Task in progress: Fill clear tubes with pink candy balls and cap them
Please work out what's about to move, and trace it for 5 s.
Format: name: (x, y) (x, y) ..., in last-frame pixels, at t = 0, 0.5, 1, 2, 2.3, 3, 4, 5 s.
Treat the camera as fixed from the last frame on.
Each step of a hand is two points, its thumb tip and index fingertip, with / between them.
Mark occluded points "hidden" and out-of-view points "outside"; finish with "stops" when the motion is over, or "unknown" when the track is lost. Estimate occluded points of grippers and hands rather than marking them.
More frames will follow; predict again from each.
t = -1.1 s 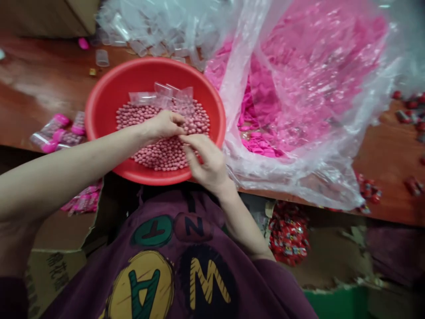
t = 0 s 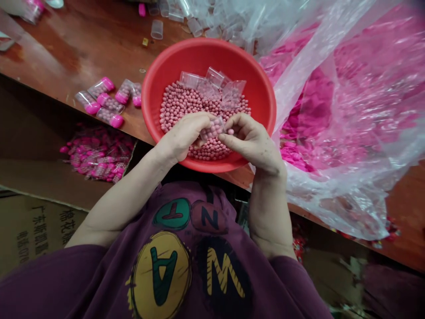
clear plastic tube: (214, 128) (203, 120) (213, 119) (215, 117) (214, 120) (212, 123) (198, 115) (106, 111)
pink flip cap: hidden hidden hidden (228, 112) (223, 109) (226, 118) (200, 102) hidden
left hand: (212, 127)/(215, 130) (212, 121)/(219, 115) (210, 124)/(219, 108) (217, 112)/(218, 112) (218, 112)/(221, 114) (221, 116)/(224, 116) (200, 100)/(200, 94) (208, 106)/(218, 97)
right hand: (217, 134)/(226, 131) (299, 133)/(291, 127) (291, 131)/(297, 138) (234, 115)/(229, 98) (225, 115)/(222, 106) (235, 118)/(242, 96) (192, 140)/(200, 98) (218, 119)/(230, 92)

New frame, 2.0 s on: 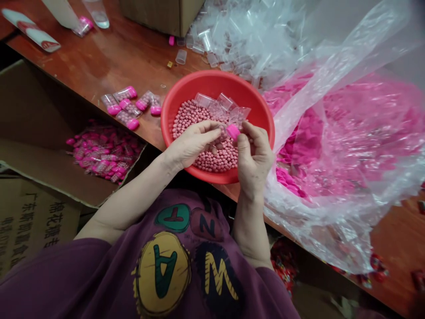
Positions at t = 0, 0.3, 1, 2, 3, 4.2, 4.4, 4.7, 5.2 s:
clear plastic tube: (222, 134) (220, 136) (218, 139) (207, 130) (125, 113) stops
pink flip cap: (233, 131) (229, 128) (231, 136) (209, 119) hidden (134, 115) stops
clear plastic tube: hidden hidden hidden hidden (222, 121) (230, 136) (225, 142) (224, 145) (223, 139)
pink flip cap: hidden hidden hidden hidden hidden hidden hidden (281, 132) (227, 127)
left hand: (224, 130)/(225, 130) (225, 130)/(227, 132) (228, 134)/(230, 134) (212, 118)/(212, 113) (217, 124)/(226, 117) (237, 151)/(241, 139) (235, 143)/(236, 144) (228, 142)/(235, 141) (228, 139)/(232, 137)
right hand: (239, 135)/(236, 121) (231, 134)/(229, 126) (240, 137)/(247, 121) (198, 150)/(211, 116) (223, 135)/(236, 115) (281, 171)/(278, 167) (287, 163)/(289, 166) (289, 145)/(287, 146) (237, 142)/(231, 128)

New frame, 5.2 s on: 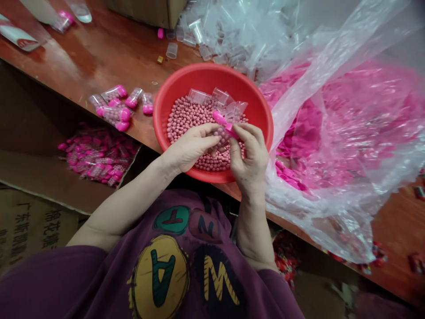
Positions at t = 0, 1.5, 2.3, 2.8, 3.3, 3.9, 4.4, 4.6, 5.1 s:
clear plastic tube: (221, 136) (220, 144) (224, 143) (219, 151) (131, 97) (139, 83) stops
pink flip cap: (224, 123) (233, 136) (230, 132) (222, 140) (135, 90) stops
clear plastic tube: hidden hidden hidden hidden (230, 118) (231, 133) (235, 141) (236, 143) (233, 140)
left hand: (227, 137)/(231, 134) (235, 133)/(229, 139) (236, 139)/(233, 140) (226, 139)/(230, 143) (196, 100)/(207, 79) (225, 139)/(230, 139) (220, 142)/(218, 146) (231, 148)/(235, 151) (234, 148)/(239, 139)
right hand: (236, 139)/(229, 125) (241, 129)/(239, 116) (214, 151)/(230, 122) (205, 155)/(217, 132) (228, 124)/(225, 123) (241, 121)/(232, 118) (304, 165)/(297, 164) (289, 169)/(282, 165) (298, 156)/(295, 152)

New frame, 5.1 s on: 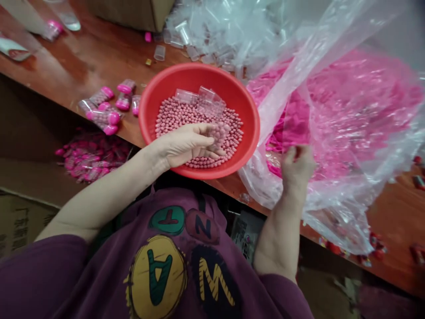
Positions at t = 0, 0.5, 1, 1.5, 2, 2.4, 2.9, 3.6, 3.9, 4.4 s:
clear plastic tube: (216, 136) (210, 141) (203, 141) (202, 140) (201, 140) (201, 143) (202, 137) (203, 133) (204, 135) (205, 139)
pink flip cap: hidden (223, 136) (215, 135) (227, 126) (216, 134) (215, 138) (231, 130) (219, 140) (230, 126) (216, 131)
left hand: (218, 142)/(222, 134) (212, 137)/(219, 135) (210, 133)/(214, 136) (208, 130)/(212, 130) (207, 131)/(212, 131) (209, 132)/(212, 135) (208, 133)/(212, 130) (207, 128)/(209, 125) (209, 133)/(211, 125) (211, 137)/(214, 133)
right hand: (287, 149)/(285, 146) (227, 126)/(226, 126) (218, 130)/(218, 133) (226, 129)/(224, 122) (219, 138)/(216, 131) (217, 138)/(214, 134) (223, 141)/(223, 122) (214, 142)/(219, 135) (231, 132)/(229, 124) (221, 130)/(218, 128)

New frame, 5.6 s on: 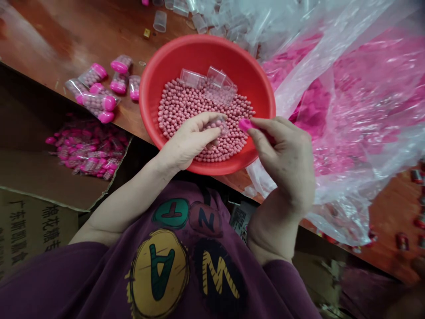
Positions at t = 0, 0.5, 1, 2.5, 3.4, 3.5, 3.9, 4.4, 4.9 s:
clear plastic tube: (216, 127) (216, 128) (210, 131) (116, 77) (99, 80) stops
pink flip cap: (246, 125) (224, 118) (218, 123) (123, 63) (113, 79) stops
clear plastic tube: hidden hidden hidden hidden (240, 102) (240, 104) (217, 103) (237, 128) (230, 121)
left hand: (223, 128)/(228, 119) (224, 120)/(227, 119) (222, 122)/(223, 123) (135, 70)/(122, 51) (230, 116)/(229, 91) (234, 119)/(234, 90) (214, 114)/(221, 106) (221, 138)/(226, 138) (237, 129)/(237, 121)
right hand: (244, 129)/(240, 122) (229, 122)/(220, 112) (223, 135)/(211, 119) (226, 117)/(227, 100) (250, 90)/(236, 113) (247, 91)/(234, 115) (258, 135)/(230, 135) (300, 162)/(292, 156) (275, 140)/(274, 141)

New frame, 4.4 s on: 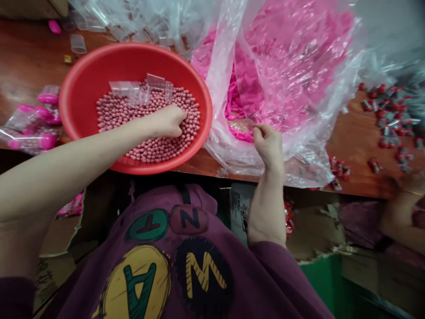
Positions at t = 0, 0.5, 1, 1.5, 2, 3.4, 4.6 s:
clear plastic tube: (184, 118) (152, 113) (140, 123) (128, 114) (137, 116) (145, 126) (149, 123)
pink flip cap: hidden hidden (207, 98) (153, 119) (161, 126) (157, 117) (148, 110)
left hand: (175, 132)/(177, 130) (160, 119)/(159, 112) (133, 99)/(148, 112) (147, 121)/(136, 110) (149, 121)/(143, 108) (148, 119)/(148, 119) (150, 115)/(150, 116)
right hand: (253, 128)/(247, 126) (230, 117)/(230, 118) (203, 89)/(216, 79) (151, 126)/(156, 122) (160, 117)/(165, 119) (163, 124)/(152, 112) (154, 116)/(144, 102)

